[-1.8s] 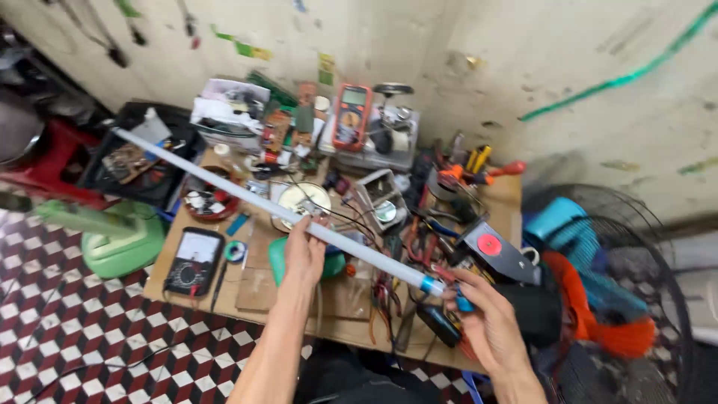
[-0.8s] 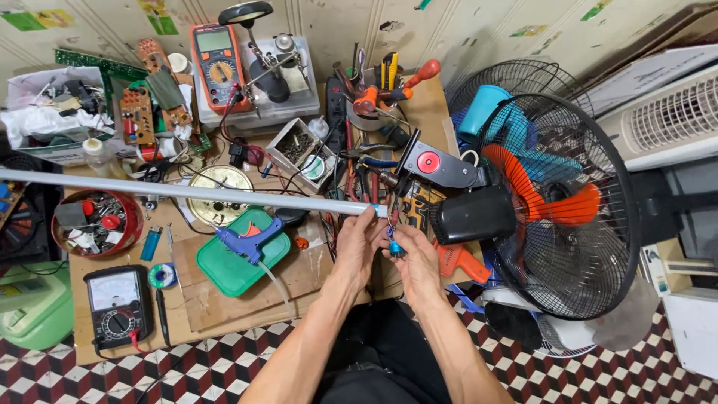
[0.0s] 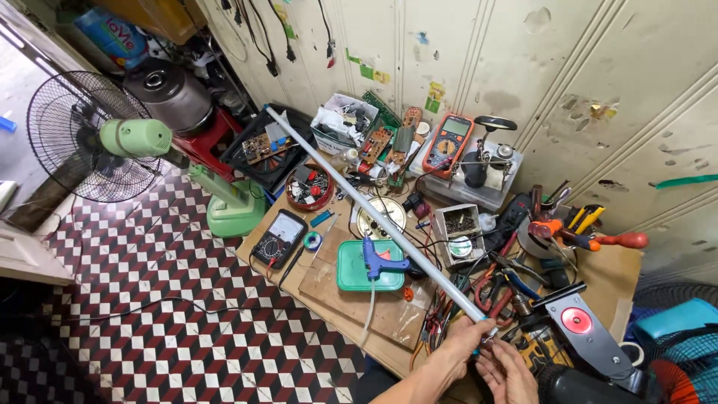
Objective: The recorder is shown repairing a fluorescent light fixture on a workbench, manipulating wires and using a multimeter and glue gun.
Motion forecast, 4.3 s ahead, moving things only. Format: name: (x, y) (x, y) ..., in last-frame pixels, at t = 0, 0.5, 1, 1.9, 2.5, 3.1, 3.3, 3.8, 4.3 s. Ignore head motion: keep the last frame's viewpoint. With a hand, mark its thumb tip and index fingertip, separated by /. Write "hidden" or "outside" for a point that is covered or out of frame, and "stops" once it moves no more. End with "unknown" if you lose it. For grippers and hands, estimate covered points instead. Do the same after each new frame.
long white light tube: (372, 211) (376, 212) (375, 198) (386, 204) stops
left hand: (494, 321)/(501, 322) (499, 340)/(498, 347) (497, 353)/(497, 347) (494, 347)/(499, 353) (493, 340)/(499, 351) (490, 340)/(496, 345) stops
right hand: (498, 348)/(497, 339) (509, 346)/(507, 338) (524, 350)/(526, 340) (523, 348)/(518, 338) (524, 348)/(518, 340) (526, 348)/(518, 340) (526, 347)/(520, 339) (508, 339)/(511, 337) (520, 340)/(511, 334)

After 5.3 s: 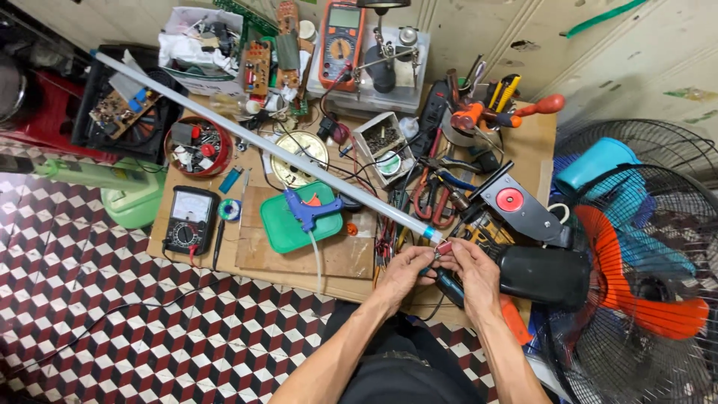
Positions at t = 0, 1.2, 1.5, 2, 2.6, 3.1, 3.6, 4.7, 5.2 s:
long white light tube: (265, 145) (263, 134) (271, 139) (276, 140) (282, 144) (282, 144) (286, 147) (294, 149) (296, 150)
left hand: (428, 253)/(435, 252) (431, 249)/(441, 249) (429, 248)/(437, 247) (422, 250)/(435, 244) (428, 267)/(436, 252) (426, 262)/(437, 250) (431, 248)/(438, 249) stops

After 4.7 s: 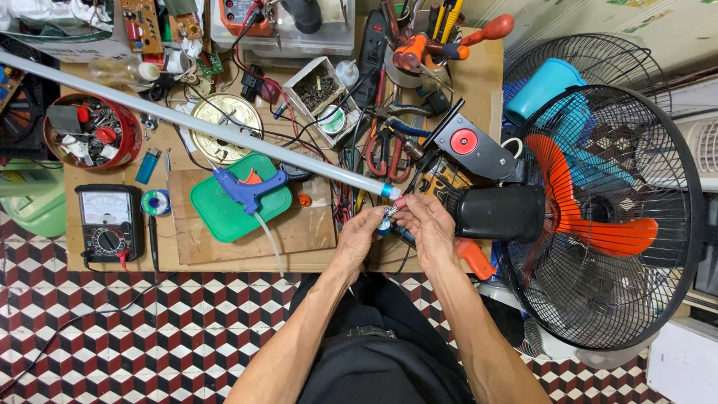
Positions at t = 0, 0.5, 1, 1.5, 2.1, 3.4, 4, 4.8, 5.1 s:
long white light tube: (200, 125) (201, 126) (203, 127) (206, 127) (215, 129) (220, 132) (220, 131) stops
blue end cap with wired components: (385, 226) (384, 225) (389, 223) (398, 227) (394, 227) (393, 225) (404, 228) stops
left hand: (379, 210)/(391, 211) (380, 210)/(392, 208) (399, 224)/(394, 211) (395, 220)/(397, 210) (392, 210)/(396, 210) stops
right hand: (412, 198)/(410, 196) (410, 197)/(408, 195) (415, 201)/(414, 197) (412, 200)/(415, 194) (408, 202)/(409, 194) (398, 219)/(406, 209) (410, 218)/(410, 209) stops

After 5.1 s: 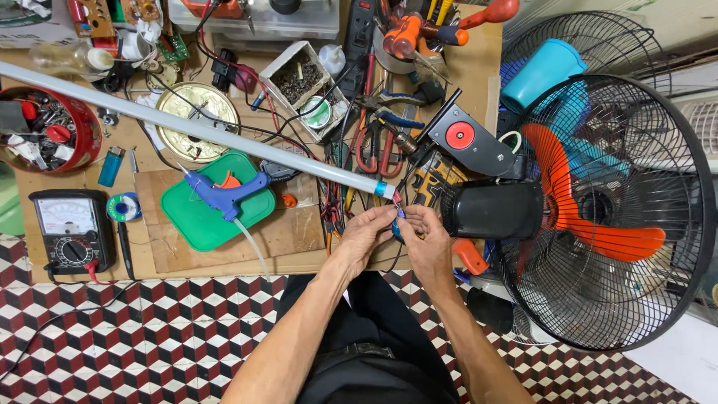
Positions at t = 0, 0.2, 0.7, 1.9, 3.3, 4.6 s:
long white light tube: (197, 129) (201, 130) (204, 131) (212, 133) stops
blue end cap with wired components: (397, 228) (398, 227) (396, 226) (389, 218) (391, 208) (390, 207)
right hand: (400, 221)/(404, 209) (400, 221)/(405, 208) (399, 218)/(407, 205) (410, 194)/(408, 185) (412, 192)/(410, 182) (412, 191)/(403, 185)

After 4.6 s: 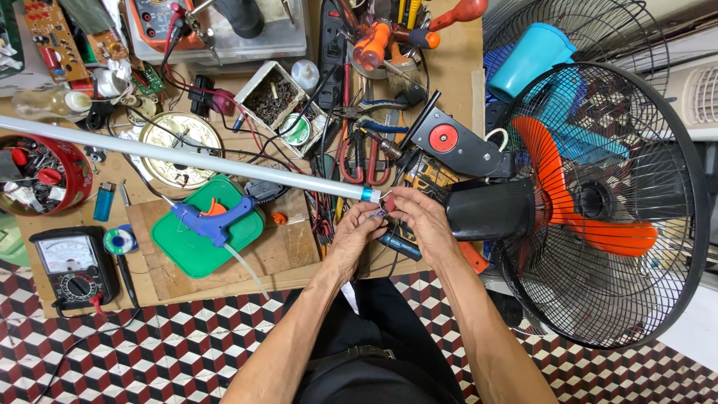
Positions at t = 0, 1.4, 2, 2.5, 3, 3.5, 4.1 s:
blue end cap with wired components: (379, 215) (369, 222) (383, 213) (367, 202) (367, 212) (382, 201) (374, 200)
left hand: (379, 217)/(379, 207) (386, 221)/(384, 209) (386, 219)/(389, 210) (359, 197)/(365, 165) (358, 200)/(359, 186) stops
right hand: (399, 198)/(390, 192) (401, 201)/(396, 188) (394, 205)/(395, 190) (404, 198)/(400, 184) (381, 196)/(375, 186) (393, 194)/(393, 195) (402, 194)/(400, 194)

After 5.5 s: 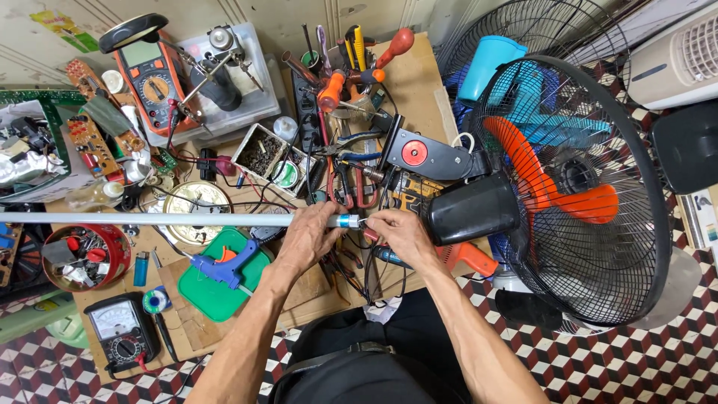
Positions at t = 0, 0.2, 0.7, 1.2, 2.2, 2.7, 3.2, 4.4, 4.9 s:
blue end cap with wired components: (365, 221) (363, 211) (362, 232) (368, 227) (381, 215) (394, 215) (389, 219) (388, 199) (386, 200)
left hand: (343, 230)/(341, 214) (343, 231)/(341, 215) (343, 231)/(342, 214) (345, 232)/(342, 216) (343, 232)/(341, 215) (342, 232)/(340, 214) (368, 230)/(363, 218) (373, 227)/(366, 213) (365, 224)/(366, 198)
right hand: (370, 225)/(367, 223) (373, 227)/(370, 225) (371, 224)/(363, 221) (364, 233)/(361, 224) (392, 222)/(392, 219) (403, 223)/(404, 221) (399, 228)/(401, 224) (397, 221)/(394, 217) (398, 221)/(394, 218)

